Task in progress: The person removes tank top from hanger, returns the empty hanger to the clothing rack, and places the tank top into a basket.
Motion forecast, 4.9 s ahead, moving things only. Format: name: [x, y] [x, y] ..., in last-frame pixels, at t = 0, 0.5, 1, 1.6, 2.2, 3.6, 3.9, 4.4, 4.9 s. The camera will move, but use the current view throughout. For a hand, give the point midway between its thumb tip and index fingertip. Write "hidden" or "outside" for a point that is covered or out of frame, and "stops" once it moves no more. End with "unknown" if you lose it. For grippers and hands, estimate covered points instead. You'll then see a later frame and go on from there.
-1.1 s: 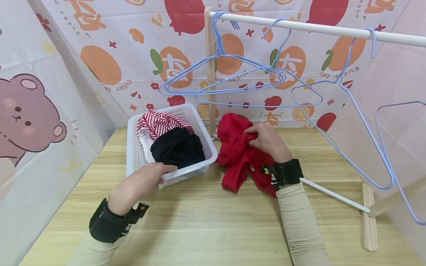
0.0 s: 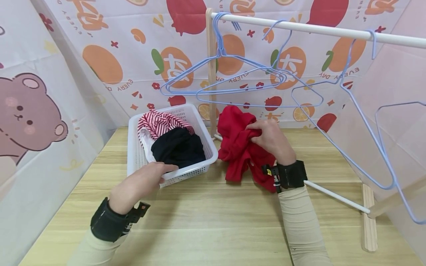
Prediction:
red tank top: [242, 145] [243, 144] [242, 144] [240, 143] [235, 141] [209, 130] [204, 128] [196, 123] [192, 119]
right hand: [237, 133] [238, 132] [238, 131] [235, 131] [229, 127] [200, 116] [195, 114] [187, 107] [182, 102]

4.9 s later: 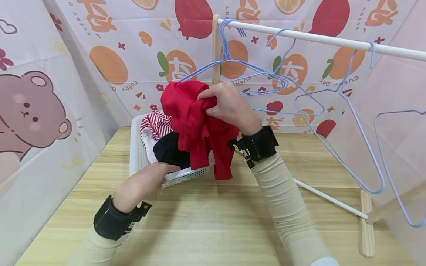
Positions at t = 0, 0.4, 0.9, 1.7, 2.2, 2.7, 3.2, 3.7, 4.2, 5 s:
red tank top: [196, 120] [193, 117] [186, 114] [175, 105] [173, 101] [170, 102] [171, 111] [173, 121] [172, 127] [172, 132]
right hand: [188, 103] [183, 99] [176, 95] [165, 86] [161, 82] [158, 83] [157, 90] [157, 99] [156, 107] [154, 113]

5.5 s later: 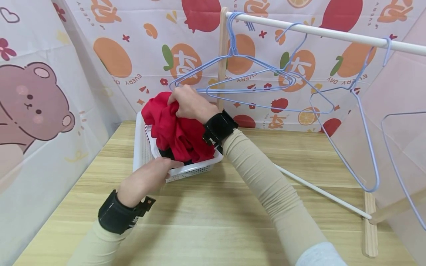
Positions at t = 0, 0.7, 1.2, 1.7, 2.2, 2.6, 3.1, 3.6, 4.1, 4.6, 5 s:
red tank top: [176, 128] [176, 131] [177, 133] [177, 136] [177, 138] [177, 139] [178, 140] [178, 140] [179, 140] [183, 140] [183, 140]
right hand: [158, 108] [158, 111] [159, 115] [159, 119] [162, 125] [163, 127] [167, 130] [168, 131] [167, 127] [171, 122] [183, 123]

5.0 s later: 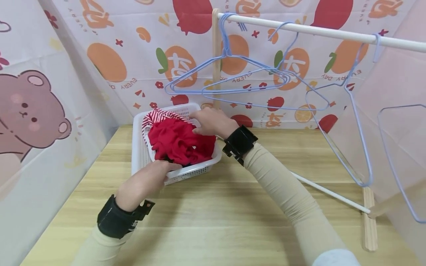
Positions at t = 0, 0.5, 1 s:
right hand: [179, 126] [192, 130] [210, 144]

